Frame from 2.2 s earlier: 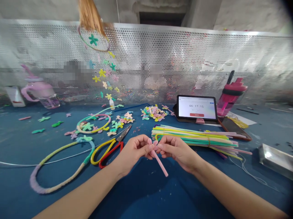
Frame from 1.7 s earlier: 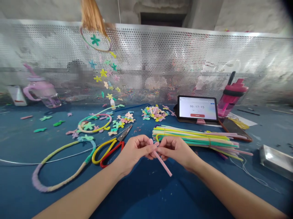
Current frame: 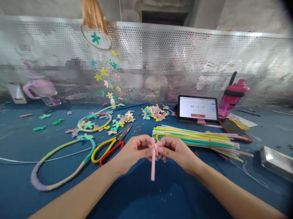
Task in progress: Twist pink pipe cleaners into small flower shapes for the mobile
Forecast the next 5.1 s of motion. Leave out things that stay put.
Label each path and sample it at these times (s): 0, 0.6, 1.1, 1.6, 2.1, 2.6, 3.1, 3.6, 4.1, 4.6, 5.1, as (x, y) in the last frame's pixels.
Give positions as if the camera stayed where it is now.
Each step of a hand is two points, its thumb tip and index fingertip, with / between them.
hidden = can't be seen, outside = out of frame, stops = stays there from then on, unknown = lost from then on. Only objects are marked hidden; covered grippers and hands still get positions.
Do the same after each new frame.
left hand: (158, 151)/(155, 148) (159, 151)/(156, 148) (159, 150)/(157, 152) (157, 149)/(156, 158) (159, 147)/(157, 154) (158, 145)/(155, 150) (157, 145)/(156, 148) (160, 150)/(157, 155) (161, 153)/(155, 158) (160, 153)/(159, 162) (155, 151)/(160, 152)
right hand: (157, 149)/(159, 152) (157, 148)/(159, 151) (156, 148)/(159, 151) (155, 154)/(158, 153) (156, 152)/(156, 153) (157, 145)/(156, 150) (160, 142)/(159, 150) (156, 148)/(163, 153) (155, 158)/(160, 160) (156, 156)/(162, 161) (155, 154)/(160, 160)

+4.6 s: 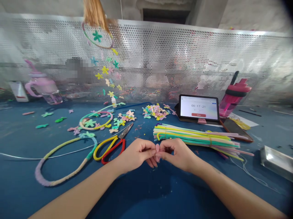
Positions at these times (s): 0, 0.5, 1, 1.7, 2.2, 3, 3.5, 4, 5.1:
left hand: (161, 151)/(160, 160) (157, 150)/(161, 150) (156, 148)/(155, 156) (155, 148)/(153, 157) (155, 148)/(154, 156) (154, 148)/(151, 156) (154, 148)/(151, 157) (153, 146)/(157, 151) (156, 158)/(160, 158)
right hand: (157, 154)/(162, 159) (157, 152)/(161, 158) (159, 147)/(160, 155) (160, 147)/(164, 154) (160, 148)/(164, 155) (159, 148)/(162, 156) (158, 146)/(162, 155) (162, 146)/(163, 154) (160, 146)/(166, 156)

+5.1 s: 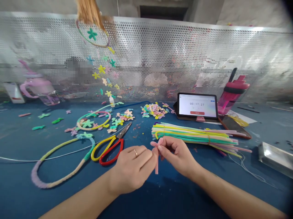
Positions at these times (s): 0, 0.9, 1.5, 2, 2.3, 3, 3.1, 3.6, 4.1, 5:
pink pipe cleaner flower: (156, 148) (155, 151) (156, 147) (153, 142) (151, 141) (154, 157) (154, 158) (154, 158) (155, 153) (155, 146)
left hand: (154, 158)/(157, 157) (161, 150)/(155, 151) (158, 145)/(155, 147) (155, 141)/(153, 144) (155, 139)/(152, 144) (160, 159)/(155, 160) (161, 161)/(155, 159) (162, 159)/(154, 157) (160, 154)/(152, 154) (157, 145)/(153, 146)
right hand: (157, 145)/(164, 155) (156, 150)/(160, 157) (155, 154)/(160, 157) (153, 149)/(157, 153) (154, 147)/(156, 153) (157, 155)/(154, 158) (157, 154)/(153, 158) (157, 151)/(155, 150) (155, 145)/(156, 142) (157, 141)/(159, 147)

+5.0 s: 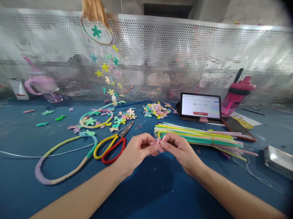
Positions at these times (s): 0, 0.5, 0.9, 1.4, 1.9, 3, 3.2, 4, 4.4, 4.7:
left hand: (161, 145)/(157, 146) (163, 149)/(157, 149) (163, 146)/(156, 145) (162, 143)/(160, 143) (162, 147)/(159, 150) (164, 147)/(160, 149) (164, 147)/(161, 150) (166, 152)/(162, 152) (162, 147)/(162, 152) (160, 145)/(160, 147)
right hand: (161, 141)/(163, 147) (162, 141)/(165, 146) (163, 139)/(165, 146) (164, 138)/(166, 144) (164, 140)/(166, 145) (164, 144)/(161, 146) (167, 136)/(166, 148) (159, 147)/(164, 157) (159, 148)/(165, 157) (163, 141)/(167, 151)

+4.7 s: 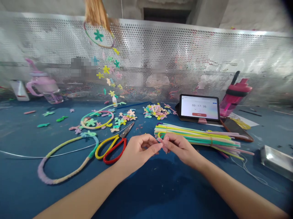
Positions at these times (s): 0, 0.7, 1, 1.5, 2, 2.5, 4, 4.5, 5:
pink pipe cleaner flower: (163, 144) (161, 142) (161, 142) (164, 143) (161, 151) (157, 155) (160, 147) (158, 153) (160, 153)
left hand: (161, 144)/(160, 147) (155, 148)/(159, 147) (156, 146)/(161, 146) (157, 146)/(163, 145) (160, 145)/(159, 150) (160, 151)/(157, 150) (156, 158)/(163, 154) (162, 146)/(159, 151) (163, 151)/(158, 154)
right hand: (163, 141)/(168, 150) (163, 145)/(162, 147) (163, 145)/(162, 147) (167, 146)/(165, 147) (164, 150)/(161, 154) (158, 156)/(160, 160) (161, 150)/(162, 153) (160, 154)/(161, 158) (160, 151)/(159, 158)

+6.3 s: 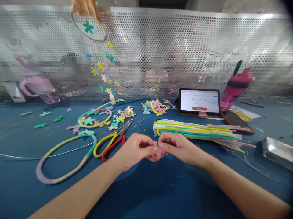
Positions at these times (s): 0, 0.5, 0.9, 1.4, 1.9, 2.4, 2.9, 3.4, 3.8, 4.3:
pink pipe cleaner flower: (158, 151) (157, 150) (156, 148) (153, 143) (155, 149) (157, 139) (159, 144) (159, 143) (160, 145) (160, 147)
left hand: (163, 150)/(161, 154) (160, 149)/(158, 153) (162, 145)/(159, 150) (158, 140)/(153, 145) (161, 148)/(155, 150) (162, 144)/(159, 144) (163, 147)/(162, 150) (162, 144)/(163, 148) (162, 144)/(162, 150) (163, 146)/(160, 154)
right hand: (158, 145)/(160, 150) (159, 149)/(162, 154) (158, 148)/(161, 152) (158, 143)/(158, 153) (158, 145)/(160, 154) (161, 138)/(164, 147) (162, 138)/(163, 145) (160, 139)/(162, 142) (160, 141)/(162, 142) (161, 145)/(163, 145)

